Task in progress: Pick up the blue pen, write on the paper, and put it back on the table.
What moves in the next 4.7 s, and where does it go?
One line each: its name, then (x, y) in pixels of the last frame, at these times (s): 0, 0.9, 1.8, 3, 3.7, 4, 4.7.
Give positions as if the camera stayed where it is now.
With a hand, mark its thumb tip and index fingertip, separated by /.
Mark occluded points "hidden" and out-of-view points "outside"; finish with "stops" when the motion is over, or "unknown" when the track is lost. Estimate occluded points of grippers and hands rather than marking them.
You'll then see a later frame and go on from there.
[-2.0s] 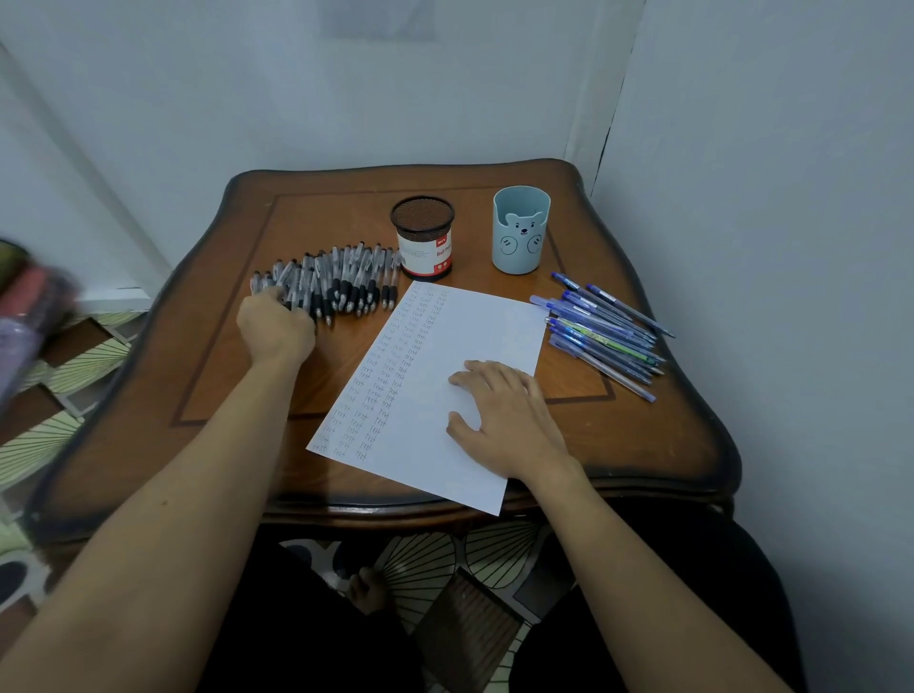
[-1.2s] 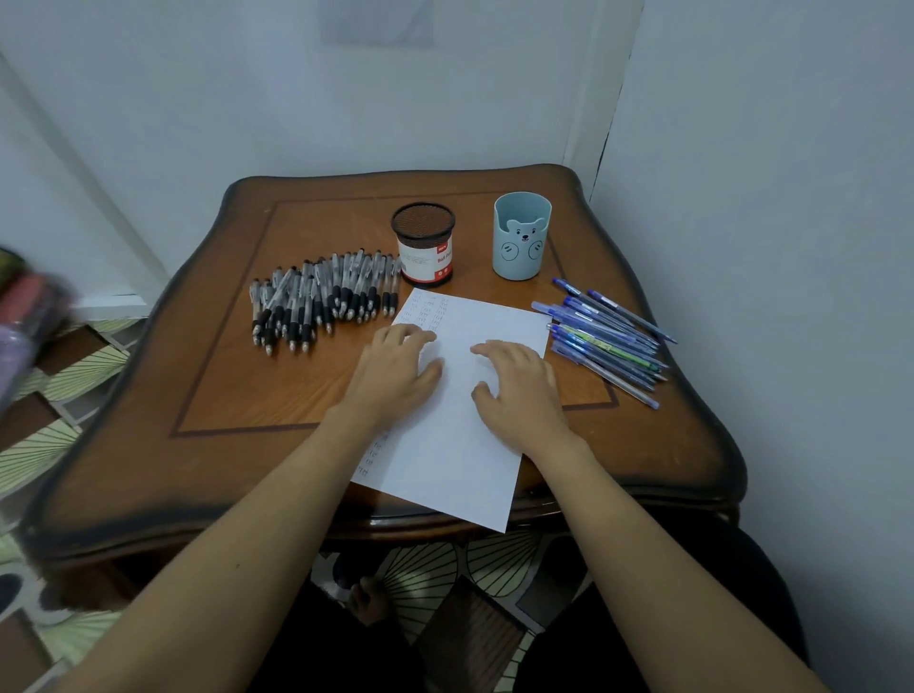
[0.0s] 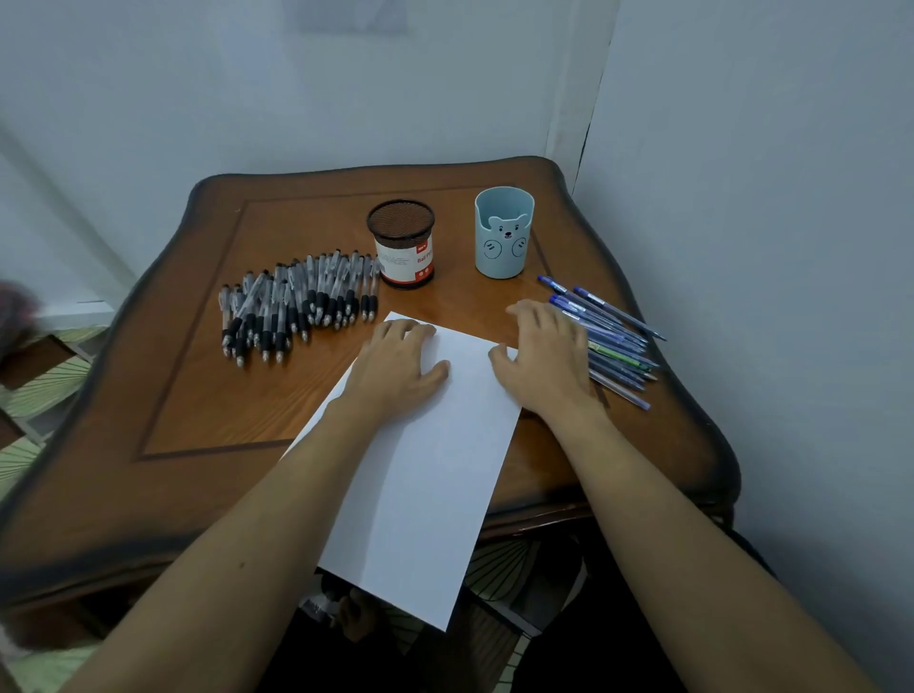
white sheet of paper: (414, 460) (400, 459) (400, 459) (400, 459) (383, 477) (364, 479) (381, 488)
blue pen: (578, 299) (506, 311) (504, 313) (471, 301) (360, 338) (368, 352) (431, 324)
blue pen: (618, 313) (561, 313) (548, 305) stops
bunch of blue pens: (611, 351) (560, 351) (559, 364) stops
left hand: (444, 357)/(430, 326) (429, 356)/(416, 328) (420, 355)/(410, 331) (426, 290)/(427, 293) (321, 281)/(351, 286) (330, 287)/(343, 293) (375, 308)/(433, 309)
right hand: (497, 342)/(510, 307) (507, 331)/(512, 305) (461, 405)/(457, 364) (462, 406)/(459, 366) (442, 428)/(441, 389) (427, 445)/(436, 406) (471, 416)/(468, 372)

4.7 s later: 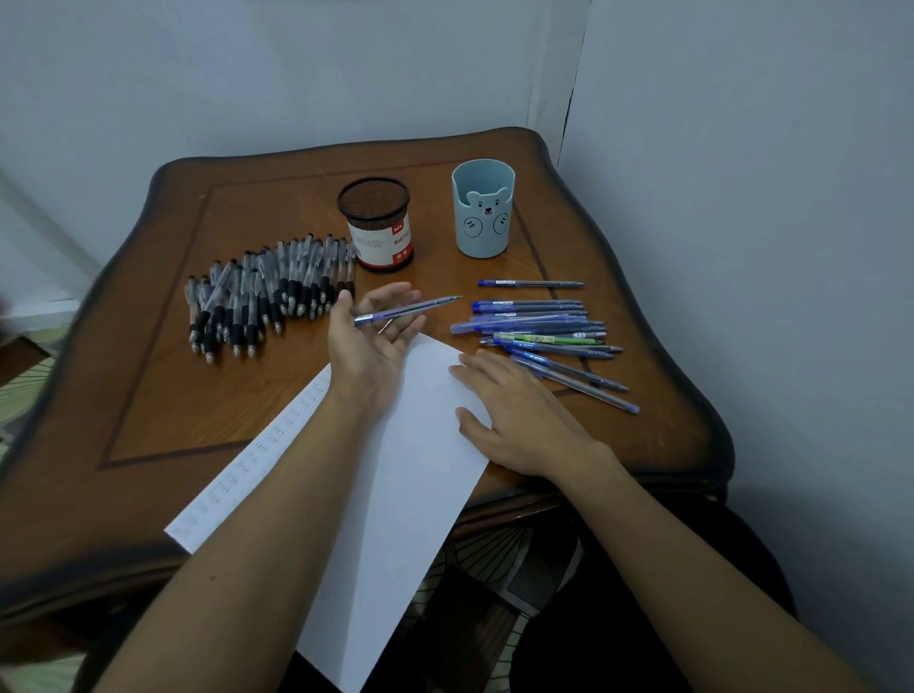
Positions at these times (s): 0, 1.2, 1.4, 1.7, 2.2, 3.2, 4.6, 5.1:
blue pen: (406, 309) (397, 303) (391, 299) (398, 299) (396, 300) (404, 301) (447, 267) (453, 257)
left hand: (349, 295)/(411, 292) (424, 297)/(418, 304) (408, 318)/(399, 320) (403, 323)/(399, 327) (399, 323)/(392, 329) (412, 325)/(402, 329) (433, 259)/(430, 288) (434, 281)/(431, 267)
right hand: (456, 404)/(451, 358) (453, 418)/(446, 373) (453, 417)/(448, 373) (452, 416)/(447, 372) (452, 416)/(447, 372) (451, 416)/(443, 368) (453, 416)/(446, 370) (461, 412)/(452, 380)

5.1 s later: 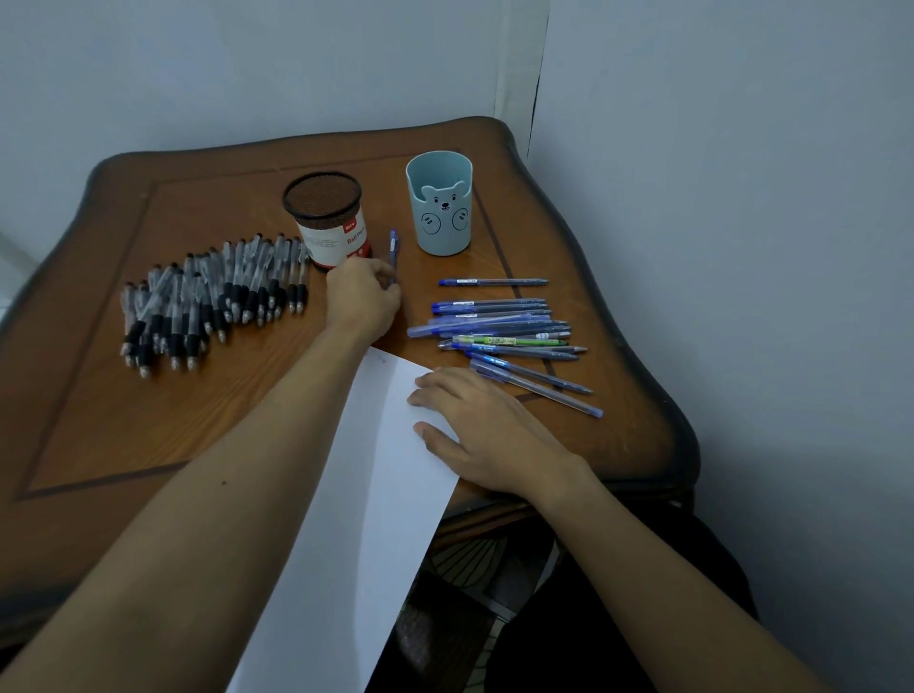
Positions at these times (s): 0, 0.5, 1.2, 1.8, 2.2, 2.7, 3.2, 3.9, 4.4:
blue pen: (493, 281) (488, 282) (383, 273) (303, 330) (317, 302) (336, 308) (307, 309) (319, 312) (328, 315)
left hand: (391, 281)/(388, 266) (425, 282)/(451, 273) (317, 241)/(334, 250) (264, 283)/(275, 274) (284, 282)/(329, 257) (380, 305)/(379, 301) (351, 326)/(339, 329) (349, 332)/(338, 336) (351, 333)/(345, 336)
right hand: (417, 423)/(408, 388) (419, 431)/(411, 385) (419, 441)/(409, 385) (417, 441)/(407, 386) (418, 439)/(408, 387) (417, 441)/(407, 387) (414, 442)/(406, 387) stops

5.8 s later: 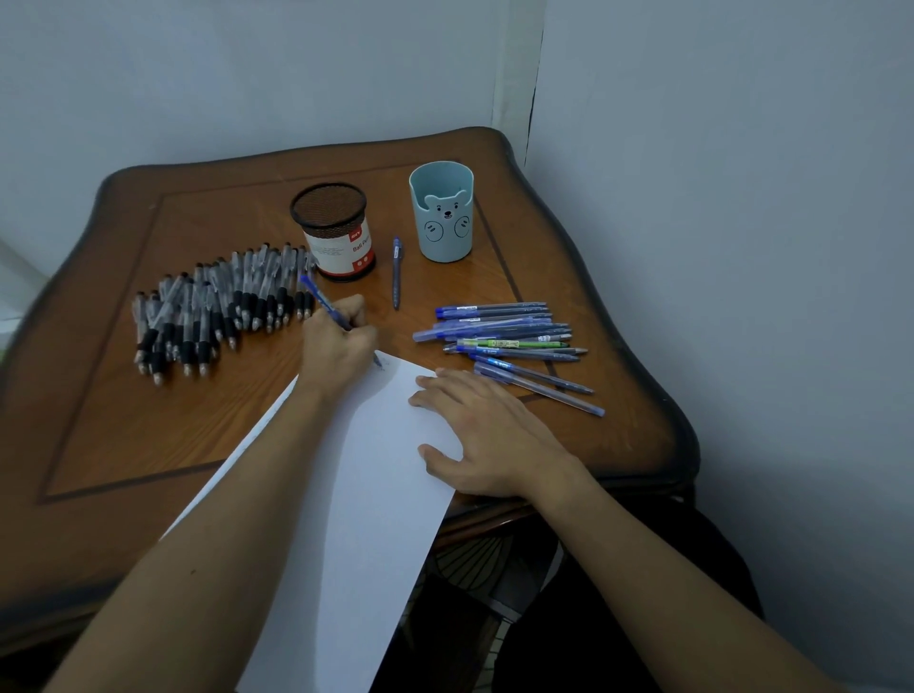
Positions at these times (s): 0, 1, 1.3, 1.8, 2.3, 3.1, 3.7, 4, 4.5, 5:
blue pen: (341, 320) (390, 265) stops
blue pen: (491, 307) (491, 307) (491, 307) (491, 307) (470, 305) (315, 309) (329, 313) (345, 319) (331, 332) (329, 323)
left hand: (363, 341)/(357, 342) (390, 264)/(391, 293) (374, 277)/(372, 284) (411, 285)/(427, 272) (418, 304)/(426, 292) (255, 255)/(295, 253) (311, 278)/(347, 262) (390, 304)/(386, 318) (374, 328)/(369, 338) (351, 343)/(346, 349)

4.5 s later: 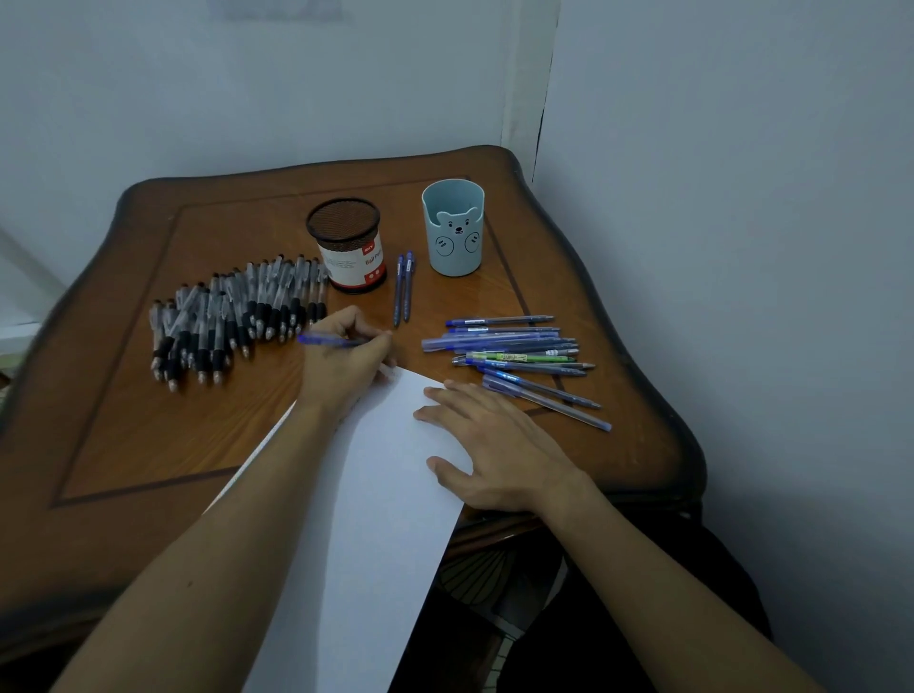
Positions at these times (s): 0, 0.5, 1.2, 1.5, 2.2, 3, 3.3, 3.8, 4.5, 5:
blue pen: (344, 343) (343, 334) (351, 337) (355, 339) (349, 334) (389, 295) (395, 281) stops
blue pen: (500, 321) (500, 321) (500, 321) (500, 321) (500, 321) (500, 321) (500, 321) (500, 321) (470, 297) (342, 315)
left hand: (385, 339)/(381, 349) (362, 354)/(357, 359) (363, 355)/(360, 359) (367, 357)/(358, 361) (369, 357)/(362, 357) (392, 292)/(393, 314) (383, 302)/(383, 299) (440, 309)/(449, 298) (418, 283)/(425, 282) (274, 281)/(292, 279)

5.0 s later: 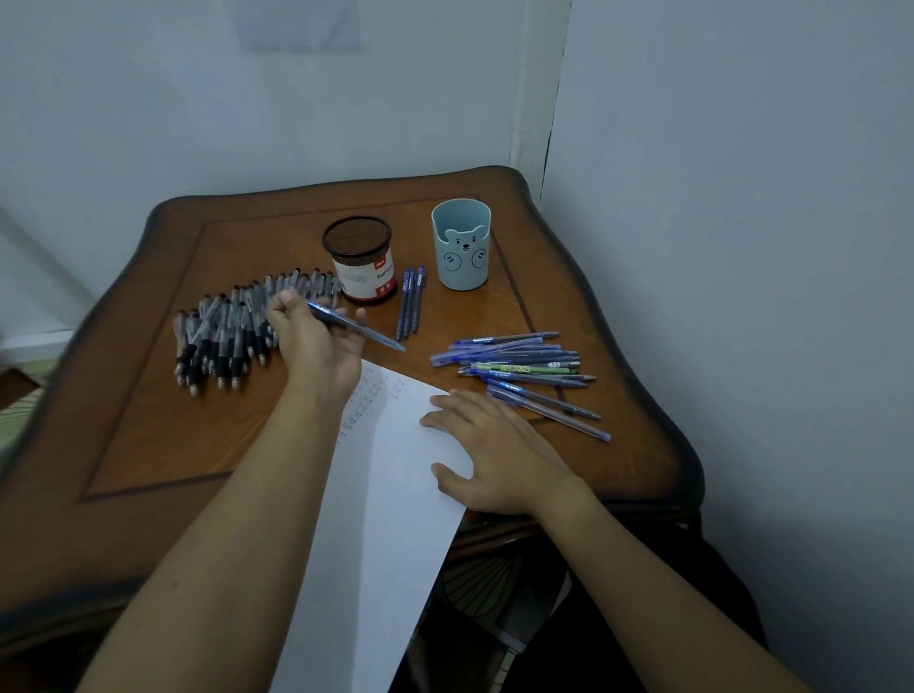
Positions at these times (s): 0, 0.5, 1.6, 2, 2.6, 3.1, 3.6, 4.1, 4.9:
white sheet of paper: (347, 524) (347, 524) (347, 524) (347, 524) (347, 524) (347, 524) (347, 524) (347, 524) (368, 526)
blue pen: (354, 326) (334, 351) (349, 359) (345, 351) (354, 354) (357, 356) (361, 359) (369, 339) (376, 332)
left hand: (291, 293)/(308, 292) (301, 300)/(313, 292) (402, 350)/(392, 352) (371, 372)/(362, 375) (370, 375)/(364, 378) (375, 377)/(368, 383) (377, 381)/(368, 385) (388, 325)/(389, 328) (388, 324)/(378, 334)
right hand: (431, 463)/(422, 412) (431, 463)/(422, 412) (432, 463)/(421, 412) (431, 463)/(420, 412) (432, 463)/(423, 412) (431, 463)/(422, 411) (433, 462)/(424, 410) (433, 463)/(422, 411) (424, 445)/(420, 402)

